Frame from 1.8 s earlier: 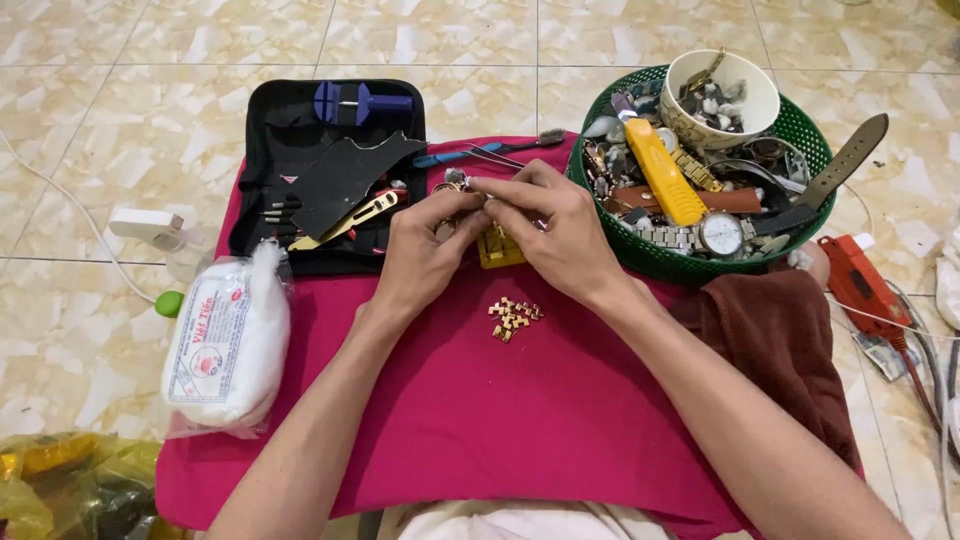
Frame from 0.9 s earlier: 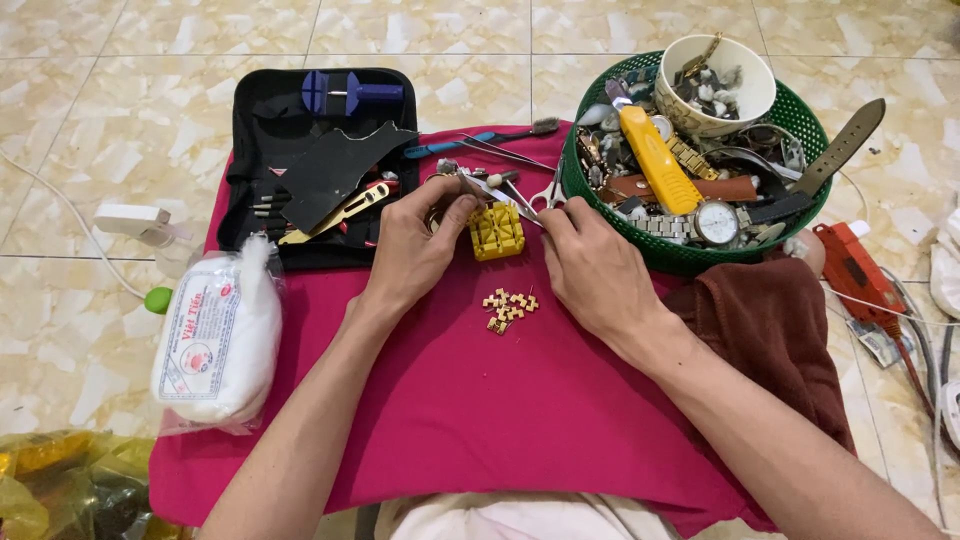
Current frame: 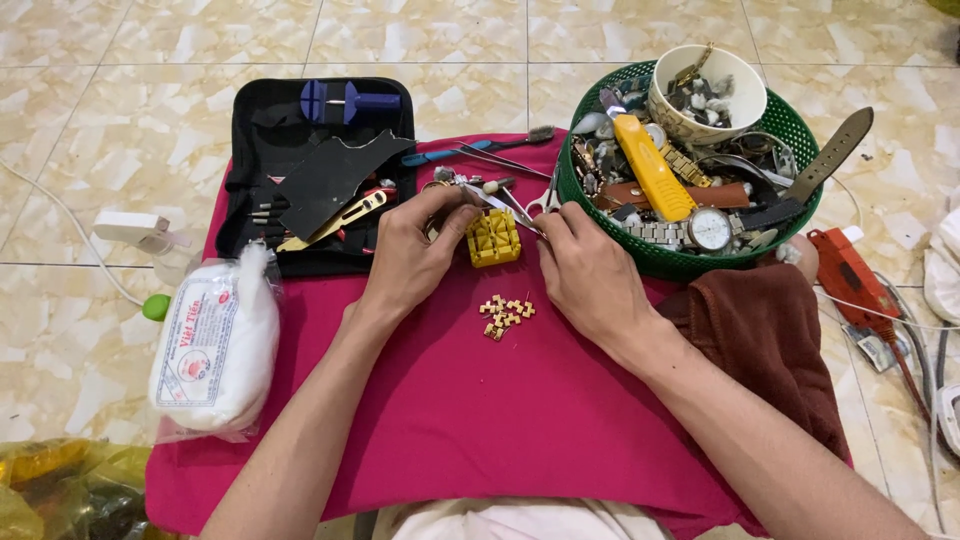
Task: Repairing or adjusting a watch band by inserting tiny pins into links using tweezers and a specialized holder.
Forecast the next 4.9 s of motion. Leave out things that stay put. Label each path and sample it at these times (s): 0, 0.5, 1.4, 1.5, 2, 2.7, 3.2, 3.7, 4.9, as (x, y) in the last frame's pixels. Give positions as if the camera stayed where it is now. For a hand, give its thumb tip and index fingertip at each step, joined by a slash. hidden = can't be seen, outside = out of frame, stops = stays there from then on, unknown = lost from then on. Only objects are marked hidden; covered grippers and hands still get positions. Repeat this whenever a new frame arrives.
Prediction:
small watchmaker's hammer: (533, 226) (532, 228) (532, 227) (532, 227) (533, 227) (533, 227) (532, 229) (530, 221) (555, 202)
metal pin punch: (470, 192) (470, 192) (470, 192) (470, 192) (471, 193) (472, 192) (471, 195) (474, 195) (482, 209)
gold link-band wristwatch: (434, 229) (432, 229) (433, 230) (433, 230) (435, 230) (436, 231) (437, 231) hidden (438, 196)
right hand: (541, 239)/(537, 229) (541, 242)/(537, 231) (541, 240)/(537, 229) (540, 240)/(536, 229) (541, 241)/(537, 230) (539, 242)/(535, 229) (540, 240)/(535, 229) (543, 236)/(530, 215) (577, 210)/(556, 213)

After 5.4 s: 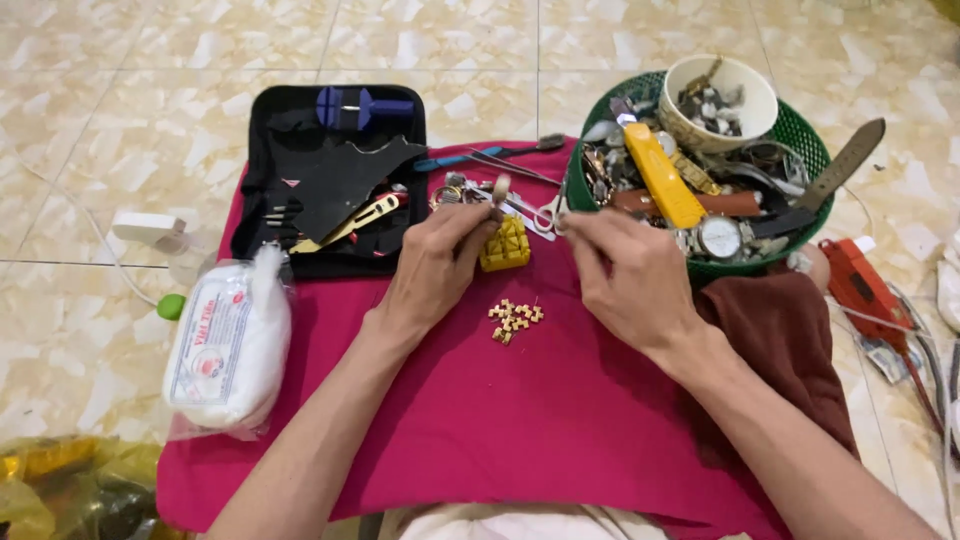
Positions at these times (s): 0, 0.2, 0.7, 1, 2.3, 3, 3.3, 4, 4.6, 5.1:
small watchmaker's hammer: (552, 218) (553, 217) (578, 206) (570, 205) (570, 212) (561, 215) (576, 201) (557, 214) (563, 208) (548, 230)
metal pin punch: (495, 212) (494, 212) (495, 212) (497, 215) (496, 213) (495, 215) (496, 214) (497, 214) (490, 208) (472, 192)
gold link-band wristwatch: (450, 199) (449, 201) (450, 199) (450, 201) (452, 197) (449, 200) (450, 200) (450, 198) (451, 199) (449, 227)
left hand: (496, 223)/(499, 207) (494, 221)/(499, 206) (492, 223)/(499, 208) (495, 221)/(500, 206) (494, 218)/(503, 206) (491, 220)/(501, 207) (492, 222)/(503, 206) (494, 221)/(503, 208) (495, 221)/(502, 214) (474, 208)/(486, 205)
right hand: (574, 226)/(564, 224) (576, 222)/(560, 222) (589, 223)/(570, 216) (598, 217)/(575, 214) (597, 223)/(574, 218) (583, 228)/(564, 228) (601, 216)/(580, 217) (584, 225)/(563, 222) (583, 224)/(567, 210) (552, 243)/(550, 227)

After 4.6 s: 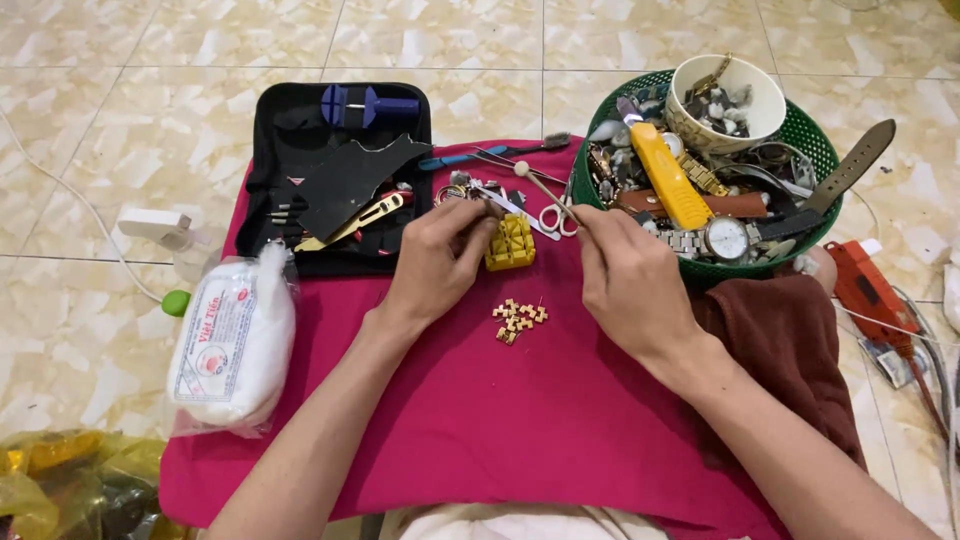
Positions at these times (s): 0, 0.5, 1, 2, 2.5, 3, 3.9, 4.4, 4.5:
small watchmaker's hammer: (566, 208) (551, 231) hidden hidden hidden hidden (550, 229) stops
metal pin punch: (492, 207) (475, 191) (467, 188) (467, 184) (488, 229) (510, 277) stops
gold link-band wristwatch: (453, 198) (451, 226) (472, 236) (475, 236) (473, 240) (476, 241) (476, 228) (467, 237) (467, 237)
left hand: (497, 221)/(504, 213) (477, 207)/(488, 204) (474, 201)/(486, 197) (479, 202)/(479, 196) (500, 255)/(507, 236) (492, 216)/(492, 187) (494, 215)/(501, 203) (494, 228)/(500, 224) (491, 231)/(496, 224)
right hand: (586, 224)/(569, 210) (554, 243)/(552, 227) (508, 226)/(500, 218) (506, 228)/(498, 220) (516, 219)/(506, 218) (518, 217)/(509, 217) (517, 219)/(511, 210) (520, 230)/(510, 218) (517, 231)/(509, 219)

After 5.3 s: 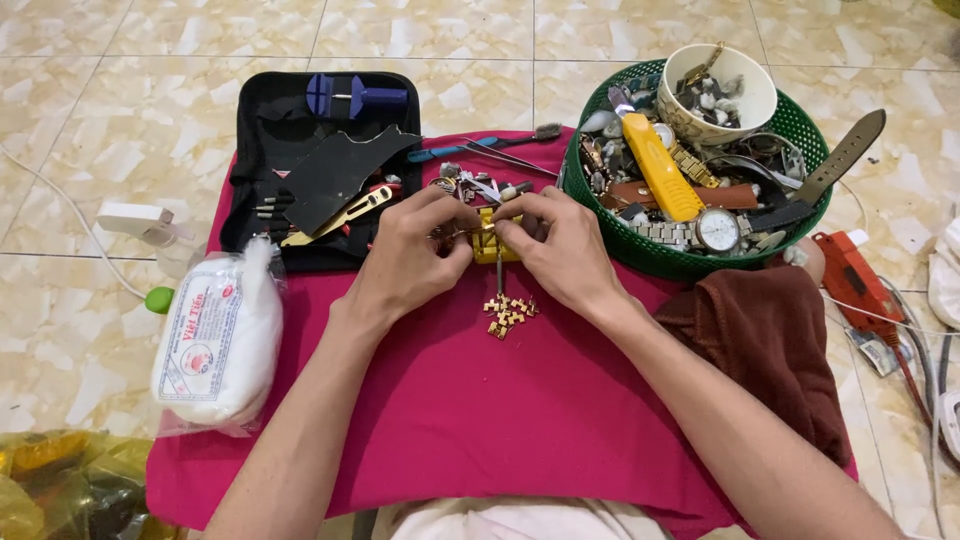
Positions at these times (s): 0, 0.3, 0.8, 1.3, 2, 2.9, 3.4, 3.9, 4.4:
left hand: (461, 240)/(481, 222) (460, 235)/(480, 217) (469, 234)/(484, 214) (470, 232)/(490, 223) (467, 230)/(491, 225) (478, 228)/(487, 218) (481, 227)/(485, 218) (467, 229)/(487, 217) (473, 219)/(482, 216)
right hand: (503, 229)/(493, 221) (503, 231)/(495, 221) (513, 219)/(507, 216) (514, 221)/(508, 219) (522, 226)/(514, 220) (519, 229)/(513, 224) (548, 241)/(552, 228) (569, 232)/(552, 216) (548, 236)/(538, 224)

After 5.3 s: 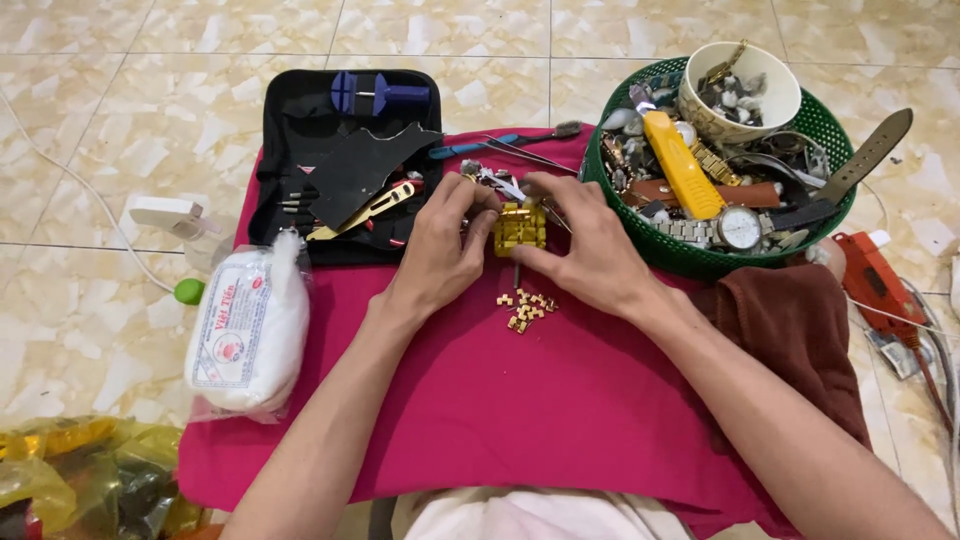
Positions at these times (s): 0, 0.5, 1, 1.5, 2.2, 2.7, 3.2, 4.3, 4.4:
gold link-band wristwatch: (468, 222) (472, 224) (484, 217) (495, 218) (480, 228) (469, 235) (468, 233) (464, 191) (460, 194)
left hand: (491, 210)/(498, 210) (494, 208)/(503, 208) (492, 206)/(501, 205) (487, 211)/(495, 211) (488, 213)/(499, 213) (497, 218)/(503, 213) (490, 219)/(501, 211) (483, 231)/(499, 224) (504, 235)/(490, 247)
right hand: (519, 254)/(522, 174) (522, 252)/(528, 196) (530, 220)/(528, 207) (526, 221)/(523, 208) (518, 254)/(525, 207) (519, 251)/(530, 219) (521, 251)/(528, 220) (576, 226)/(559, 207) (572, 226)/(558, 210)

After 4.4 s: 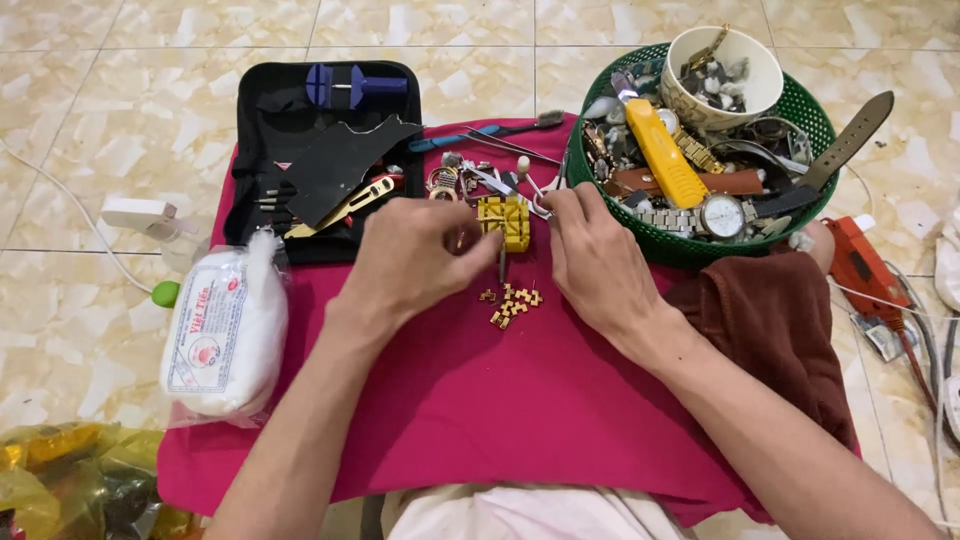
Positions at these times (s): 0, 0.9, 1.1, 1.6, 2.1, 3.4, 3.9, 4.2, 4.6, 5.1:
small watchmaker's hammer: (550, 208) (551, 206) (551, 206) (551, 206) (551, 206) (555, 200) (574, 199) (567, 207) stops
metal pin punch: (502, 264) (495, 196) (493, 182) (500, 184) (504, 190) stops
gold link-band wristwatch: (444, 189) (450, 204) (451, 207) (456, 210) (453, 183) stops
left hand: (490, 231)/(476, 242) (484, 202)/(492, 198) (488, 188)/(494, 179) (502, 194)/(507, 184) (504, 196)/(509, 188) (509, 204)/(511, 194) (506, 207)/(518, 191) (507, 210)/(515, 198) (506, 215)/(511, 204) (507, 217)/(507, 205)
right hand: (560, 220)/(545, 204) (528, 252)/(534, 210) (533, 248)/(534, 203) (537, 245)/(529, 202) (539, 243)/(528, 200) (560, 212)/(541, 184) (588, 209)/(573, 202) (583, 213)/(569, 208) stops

